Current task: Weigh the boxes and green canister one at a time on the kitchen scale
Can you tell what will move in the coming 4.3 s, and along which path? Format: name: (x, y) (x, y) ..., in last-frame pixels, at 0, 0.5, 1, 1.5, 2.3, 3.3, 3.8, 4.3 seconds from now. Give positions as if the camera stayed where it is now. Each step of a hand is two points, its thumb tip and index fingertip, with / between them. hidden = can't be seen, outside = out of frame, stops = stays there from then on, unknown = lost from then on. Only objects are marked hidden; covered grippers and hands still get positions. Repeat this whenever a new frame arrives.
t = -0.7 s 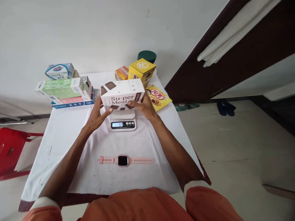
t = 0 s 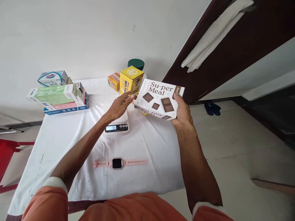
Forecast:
white Super Meal box: (159, 99) (149, 97) stops
blue and white soap box: (52, 79) (52, 79) (52, 79) (51, 83) (115, 97) (114, 111) stops
left hand: (133, 95)/(135, 94) (105, 109)/(107, 108) (34, 106)/(35, 104) (23, 90)/(39, 98) (47, 111)/(40, 102) (87, 106)/(97, 105) (92, 111)/(102, 106) (83, 114)/(96, 108)
right hand: (173, 91)/(167, 95) (161, 91)/(154, 91) (118, 92)/(120, 80) (46, 92)/(53, 77) (108, 104)/(113, 95) (129, 107)/(128, 99) (134, 110)/(129, 103) (124, 110)/(121, 106)

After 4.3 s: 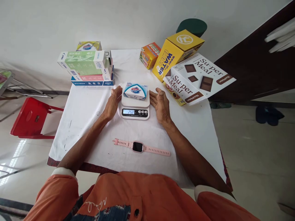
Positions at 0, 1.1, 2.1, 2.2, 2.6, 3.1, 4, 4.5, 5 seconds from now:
blue and white soap box: (135, 92) (135, 92) (167, 97) (174, 104) (173, 109) stops
green toothpaste box: (82, 60) (82, 60) (82, 60) (82, 60) (82, 60) (80, 66) (105, 63) (134, 91) (136, 91)
left hand: (110, 88)/(122, 84) (109, 109)/(105, 98) (115, 85)/(119, 89) (115, 85)/(119, 89) (116, 90)/(119, 93) (117, 91)/(120, 94) (116, 91)/(120, 92) (112, 89)/(118, 89) (113, 88)/(118, 88)
right hand: (161, 91)/(154, 86) (167, 102)/(164, 94) (160, 99)/(169, 88) (168, 105)/(177, 96) (161, 105)/(175, 100) (89, 75)/(89, 54) (113, 76)/(122, 64) (140, 99)/(143, 87) (180, 111)/(168, 123)

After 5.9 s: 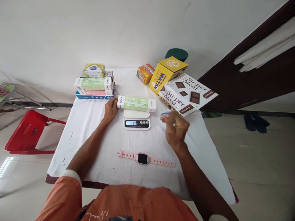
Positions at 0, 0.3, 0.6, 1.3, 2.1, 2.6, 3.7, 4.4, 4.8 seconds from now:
green toothpaste box: (136, 104) (131, 103) (134, 97) (183, 80) (188, 82) stops
yellow and white soap box: (94, 70) (94, 70) (94, 70) (94, 70) (94, 70) (100, 66) (138, 104) stops
right hand: (163, 113)/(158, 120) (130, 109)/(130, 96) (136, 104)/(135, 93) (186, 86)/(180, 75) (94, 79)/(98, 65) (96, 76)/(100, 66) (156, 106)/(158, 98) (180, 117)/(174, 114) (140, 106)/(144, 94)

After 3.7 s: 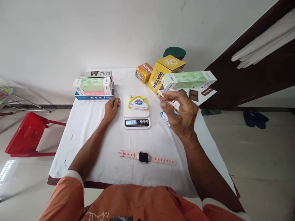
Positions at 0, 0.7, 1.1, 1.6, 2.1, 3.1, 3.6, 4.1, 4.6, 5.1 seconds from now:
yellow and white soap box: (138, 103) (138, 103) (137, 104) (140, 100) (196, 91) stops
black and white R&O box: (98, 74) (98, 74) (98, 74) (98, 74) (98, 74) (94, 78) (101, 79) (115, 70) (134, 99) (136, 100)
right hand: (157, 105)/(158, 97) (181, 115)/(174, 113) (140, 105)/(144, 93) (135, 106)/(136, 94) (185, 96)/(190, 83) (92, 83)/(95, 73) (97, 81)/(101, 79) (113, 74)/(114, 71) (138, 104)/(136, 97) (141, 105)/(142, 95)

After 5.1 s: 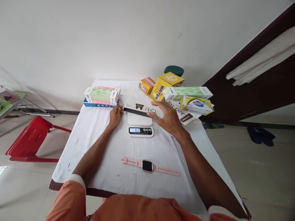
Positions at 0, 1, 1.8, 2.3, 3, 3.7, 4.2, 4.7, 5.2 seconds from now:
black and white R&O box: (140, 109) (141, 110) (136, 109) (140, 106) (135, 92) (137, 92) stops
green toothpaste box: (101, 95) (101, 95) (101, 95) (101, 95) (101, 95) (101, 95) (141, 105) (140, 111) (142, 112)
right hand: (146, 114)/(147, 105) (184, 125)/(174, 132) (135, 115)/(135, 105) (138, 104)/(137, 103) (133, 92)/(134, 90) (107, 99)/(105, 92) (146, 111)/(144, 102) (145, 116)/(143, 105) (161, 102)/(158, 110)

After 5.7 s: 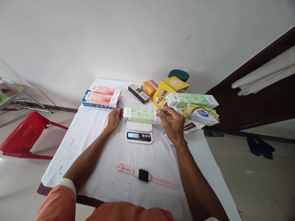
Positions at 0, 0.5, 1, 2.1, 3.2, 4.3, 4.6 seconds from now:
green toothpaste box: (142, 116) (139, 115) (139, 113) (147, 92) stops
pink toothpaste box: (100, 99) (100, 99) (100, 99) (100, 99) (100, 97) (140, 115) (141, 116)
right hand: (157, 110)/(156, 113) (140, 121)/(137, 107) (142, 118)/(138, 109) (118, 98)/(122, 88) (111, 100)/(107, 95) (149, 121)/(149, 110) (187, 117)/(173, 123)

